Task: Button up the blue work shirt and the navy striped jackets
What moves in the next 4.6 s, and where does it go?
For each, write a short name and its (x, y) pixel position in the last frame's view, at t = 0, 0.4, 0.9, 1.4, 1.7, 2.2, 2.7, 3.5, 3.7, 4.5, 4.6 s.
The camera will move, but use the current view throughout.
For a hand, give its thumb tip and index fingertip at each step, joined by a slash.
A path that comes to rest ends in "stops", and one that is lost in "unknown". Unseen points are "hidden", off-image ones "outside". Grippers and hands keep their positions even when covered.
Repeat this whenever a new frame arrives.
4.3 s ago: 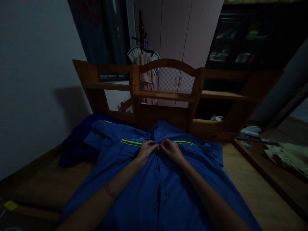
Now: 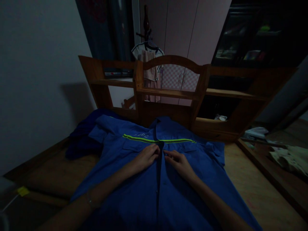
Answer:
left hand: (158, 155)/(159, 155) (161, 152)/(163, 152) (160, 157)/(160, 159) (161, 155)/(164, 157) (161, 158)/(163, 161) (165, 156)/(160, 160) (163, 159)/(161, 161) (163, 158)/(157, 160) (164, 159)/(160, 160) (164, 156)/(157, 157) (164, 156)/(158, 157)

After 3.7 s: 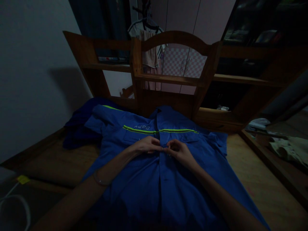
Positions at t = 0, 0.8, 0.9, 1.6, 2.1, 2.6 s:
right hand: (166, 148)/(167, 147) (167, 149)/(167, 146) (167, 149)/(167, 146) (168, 149)/(167, 151) stops

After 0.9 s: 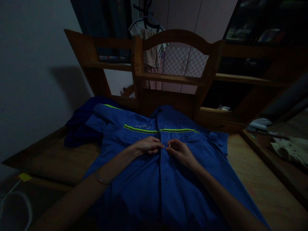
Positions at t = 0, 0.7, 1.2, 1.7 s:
right hand: (167, 148)/(168, 145) (169, 148)/(168, 150) stops

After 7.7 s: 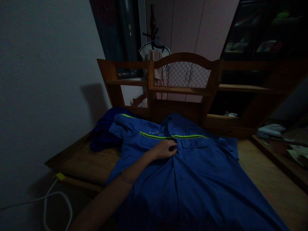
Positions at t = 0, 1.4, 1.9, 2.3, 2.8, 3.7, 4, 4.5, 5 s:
blue work shirt with neon stripes: (175, 171) hidden (176, 166) (177, 163) (176, 163) (176, 164) stops

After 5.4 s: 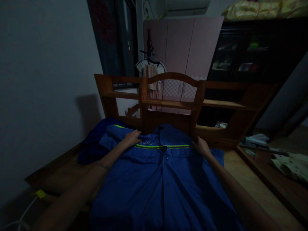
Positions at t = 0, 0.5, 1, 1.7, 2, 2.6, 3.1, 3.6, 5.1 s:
blue work shirt with neon stripes: (164, 179) (164, 169) (166, 165) (167, 166) (168, 162) (169, 164) stops
left hand: (140, 140)/(141, 133) (137, 120)/(139, 119) (154, 132)/(150, 121) (166, 155)/(166, 152) (170, 155)/(169, 151) (167, 149)/(169, 148) (166, 154)/(168, 153) (170, 150)/(172, 150) (171, 153)/(169, 153)
right hand: (192, 142)/(194, 140) (207, 127)/(206, 126) (194, 143)/(197, 137) (175, 157)/(170, 155) (173, 156)/(169, 152) (176, 151)/(173, 150) (174, 153)/(171, 152) (175, 151)/(174, 151) (173, 153)/(173, 153)

